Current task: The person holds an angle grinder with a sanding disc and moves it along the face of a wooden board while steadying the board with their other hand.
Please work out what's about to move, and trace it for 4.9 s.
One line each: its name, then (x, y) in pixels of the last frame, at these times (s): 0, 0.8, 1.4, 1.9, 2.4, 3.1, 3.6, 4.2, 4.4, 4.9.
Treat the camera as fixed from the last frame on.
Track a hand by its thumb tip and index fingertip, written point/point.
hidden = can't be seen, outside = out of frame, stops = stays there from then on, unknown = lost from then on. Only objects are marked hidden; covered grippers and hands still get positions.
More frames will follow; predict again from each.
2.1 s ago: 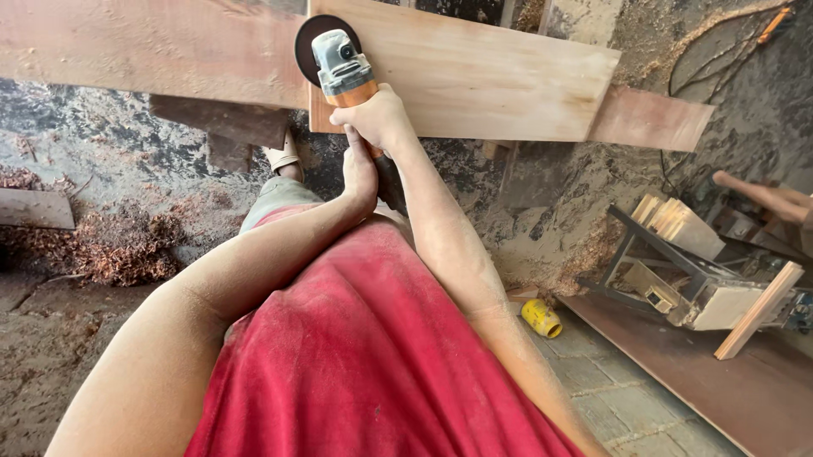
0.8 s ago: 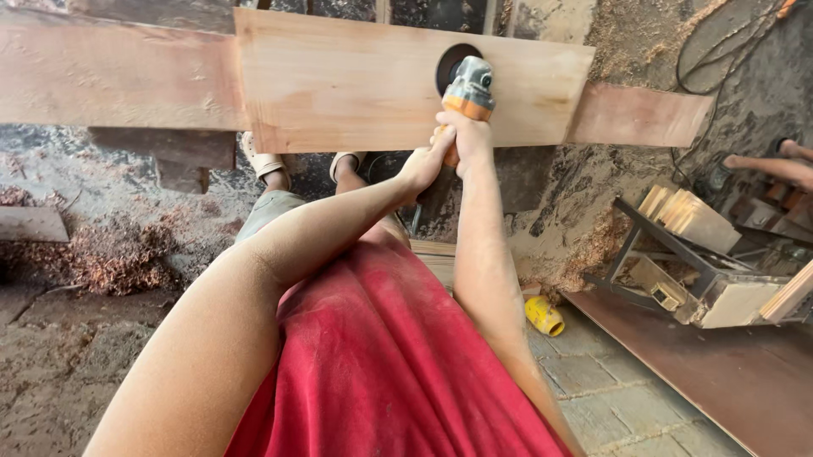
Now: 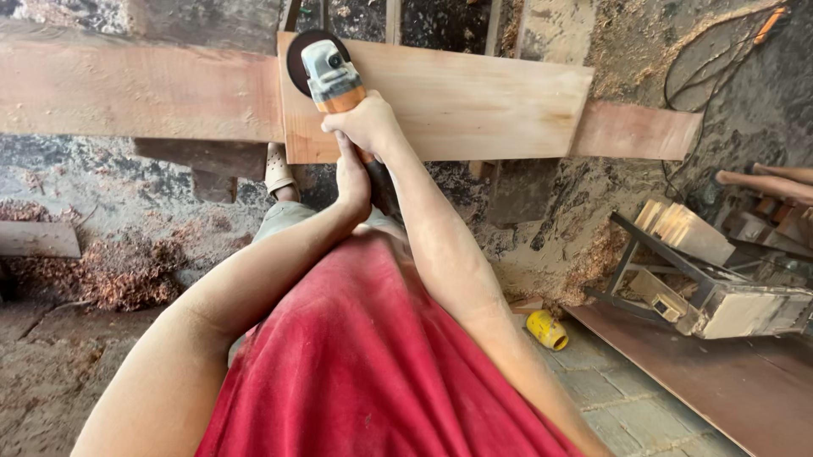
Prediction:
orange and grey angle grinder: (339, 96) (494, 141) (371, 125) (358, 100) (474, 113) (347, 87) (327, 99) (406, 104) (442, 99) (477, 104)
left hand: (337, 137)/(372, 151) (403, 149)/(417, 157) (346, 178)/(372, 187) (347, 137)/(379, 159) (456, 135)/(458, 167) (332, 121)/(369, 149) (320, 138)/(356, 154) (393, 137)/(417, 157) (426, 131)/(444, 156) (458, 126)/(461, 157)
right hand: (329, 122)/(345, 113) (474, 148)/(476, 140) (350, 143)/(354, 135) (339, 119)/(345, 116) (452, 117)/(454, 119) (323, 105)/(328, 100) (312, 120)/(322, 121) (391, 125)/(396, 122) (427, 119)/(430, 117) (455, 114)/(458, 111)

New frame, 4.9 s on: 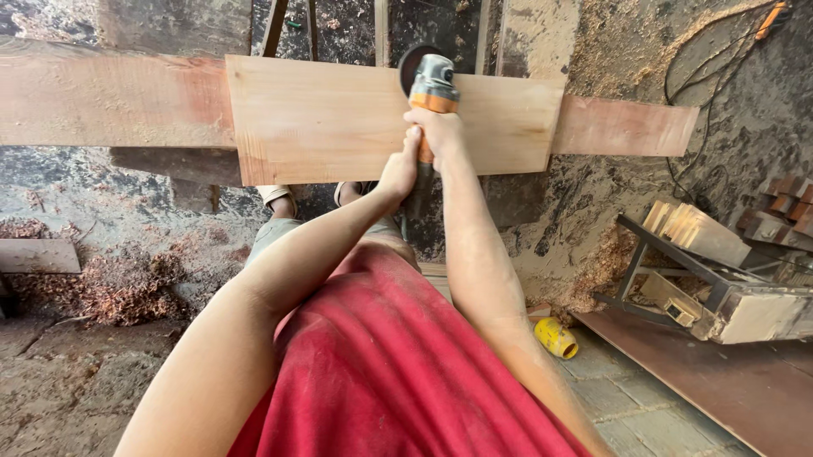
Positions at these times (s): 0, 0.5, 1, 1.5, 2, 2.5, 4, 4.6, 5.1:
orange and grey angle grinder: (432, 105) (347, 119) (429, 125) (369, 145) (310, 165) (282, 180) (528, 173) (591, 244) (587, 218)
pale tapered wooden board: (394, 122) (394, 122) (394, 122) (394, 122) (394, 122) (394, 122) (394, 122) (440, 110) (457, 37)
left hand: (414, 129)/(425, 160) (342, 152)/(372, 159) (413, 151)/(427, 178) (353, 175)/(377, 201) (308, 195)/(337, 195) (292, 213)/(324, 214) (504, 193)/(489, 214) (465, 106)/(439, 80) outside
right hand: (408, 116)/(412, 113) (335, 143)/(343, 137) (408, 139)/(413, 139) (342, 158)/(350, 157) (289, 185)/(300, 178) (263, 204)/(281, 190) (510, 179)/(512, 174) (580, 242)/(578, 234) (578, 220)/(578, 210)

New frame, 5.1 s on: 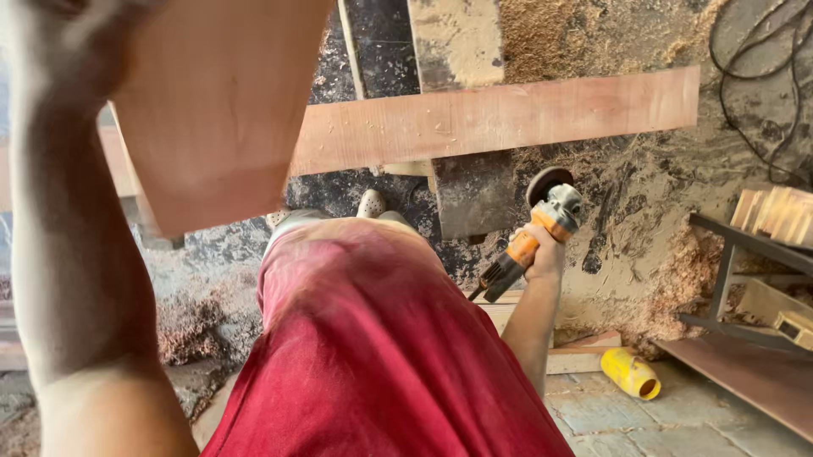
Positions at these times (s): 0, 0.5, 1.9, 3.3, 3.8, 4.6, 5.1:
orange and grey angle grinder: (546, 225) (543, 187) (353, 176) (361, 142) (312, 128) (302, 148) (363, 148)
pale tapered wooden board: (222, 83) (168, 155) (196, 163) (160, 168) (164, 165) stops
left hand: (153, 34)/(131, 36) (152, 195)/(171, 191) (200, 225)/(203, 238) (83, 142)/(31, 132) (90, 144)/(33, 131) (77, 142)/(33, 129) (80, 144)/(32, 132)
right hand: (531, 229)/(536, 216) (526, 189)/(529, 174) (338, 197)/(343, 185) (340, 146)/(349, 141) (290, 136)/(300, 129) (284, 166)/(294, 159) (343, 159)/(352, 153)

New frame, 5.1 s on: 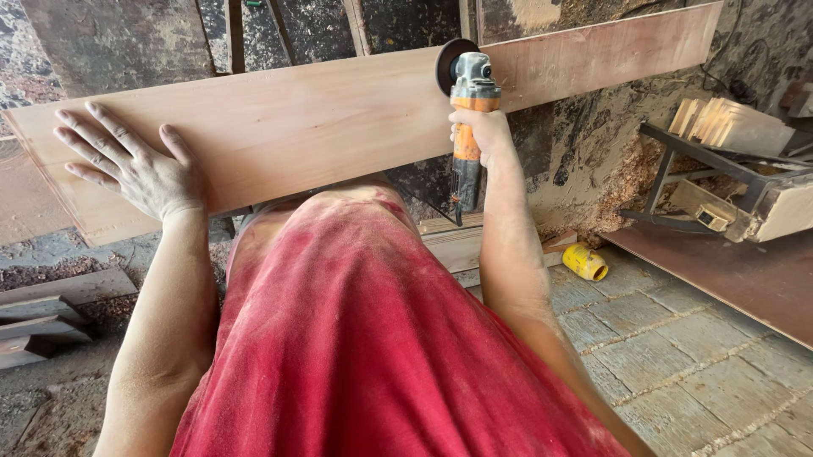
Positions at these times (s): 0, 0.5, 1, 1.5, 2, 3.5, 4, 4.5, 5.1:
orange and grey angle grinder: (473, 105) (463, 105) (474, 115) (487, 93) (492, 102) (482, 158) (481, 153) (306, 111) (439, 116)
pale tapered wooden board: (254, 133) (261, 130) (261, 122) (271, 128) (273, 127) (275, 126) (278, 133) (251, 130) (285, 122)
left hand: (164, 119)/(85, 104) (167, 120)/(91, 102) (159, 116)/(82, 99) (163, 115)/(86, 99) (158, 121)/(82, 103) (164, 121)/(88, 104) (178, 132)/(106, 114) (104, 229)/(49, 218) (138, 217)/(142, 214)
right hand: (452, 118)/(455, 110) (437, 119)/(441, 108) (452, 126)/(456, 115) (465, 101)/(467, 100) (465, 111)/(467, 106) (458, 164)/(462, 154) (456, 159)/(460, 152) (294, 137)/(300, 130) (420, 135)/(422, 124)

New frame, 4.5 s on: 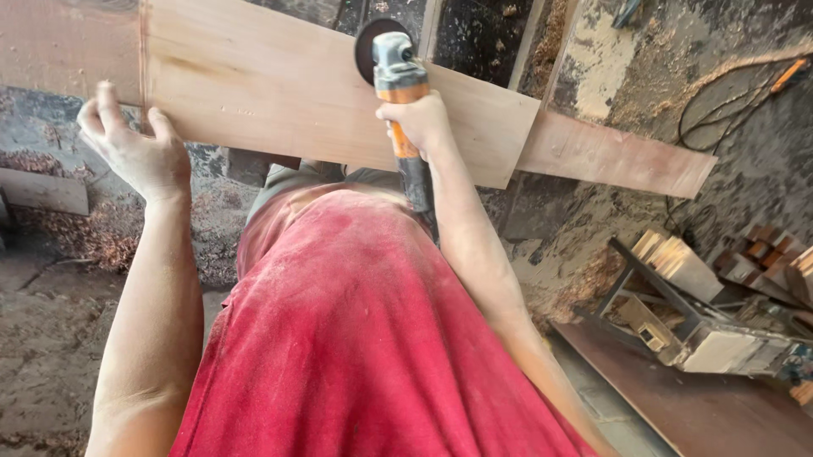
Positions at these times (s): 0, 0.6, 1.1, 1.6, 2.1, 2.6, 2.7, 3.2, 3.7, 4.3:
orange and grey angle grinder: (403, 93) (505, 146) (529, 165) (465, 146) (423, 158) (498, 193) (498, 190) (531, 186) (579, 202) (560, 224)
pale tapered wooden board: (330, 91) (357, 97) (469, 89) (469, 82) (472, 98) (466, 106) (464, 106) (438, 88) (425, 80) (454, 97)
left hand: (149, 124)/(102, 90) (186, 127)/(192, 126) (307, 97)/(300, 98) (339, 13)/outside (340, 10)/outside (343, 10)/outside (341, 8)/outside (306, 1)/outside outside (462, 51)/(422, 37)
right hand: (382, 111)/(388, 108) (482, 156)/(485, 147) (508, 169)/(511, 163) (441, 153)/(445, 149) (400, 163)/(408, 157) (480, 188)/(482, 184) (477, 187)/(483, 181) (511, 187)/(516, 182) (570, 195)/(566, 194) (552, 219)/(547, 217)

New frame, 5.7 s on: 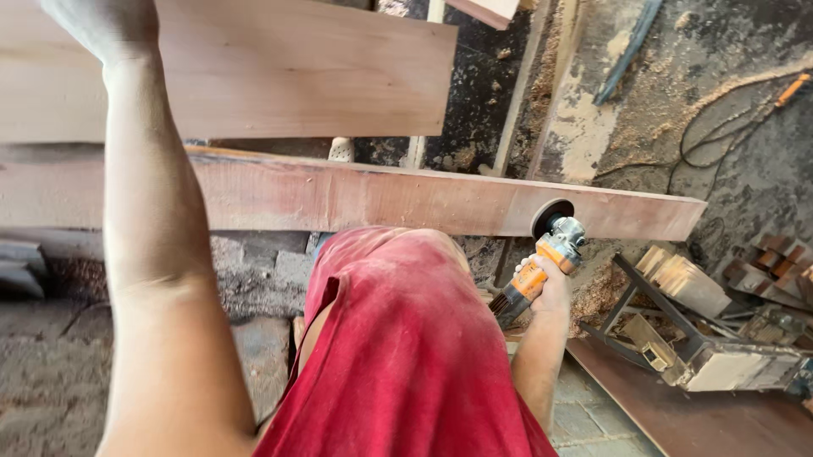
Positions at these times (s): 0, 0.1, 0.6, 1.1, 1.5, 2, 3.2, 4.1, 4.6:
orange and grey angle grinder: (550, 260) (555, 254) (545, 250) (551, 246) (558, 253) (585, 276) (576, 263) (473, 221) (353, 193)
pale tapered wooden board: (216, 70) (226, 56) (229, 56) (281, 45) stops
pinkish wooden board with brown stain: hidden hidden hidden hidden hidden (343, 109) (405, 178) (415, 179) (415, 179)
left hand: (168, 9)/(153, 20) (146, 6)/(136, 20) outside/(115, 4) outside outside (286, 168)/(286, 172) (341, 216)/(348, 209) (257, 236)/(263, 232) (260, 236)/(269, 234)
right hand: (538, 256)/(534, 250) (540, 258)/(538, 249) (531, 252)/(529, 246) (539, 249)/(535, 243) (545, 255)/(542, 248) (574, 277)/(573, 259) (560, 268)/(560, 253) (452, 227)/(456, 215) (332, 208)/(336, 199)

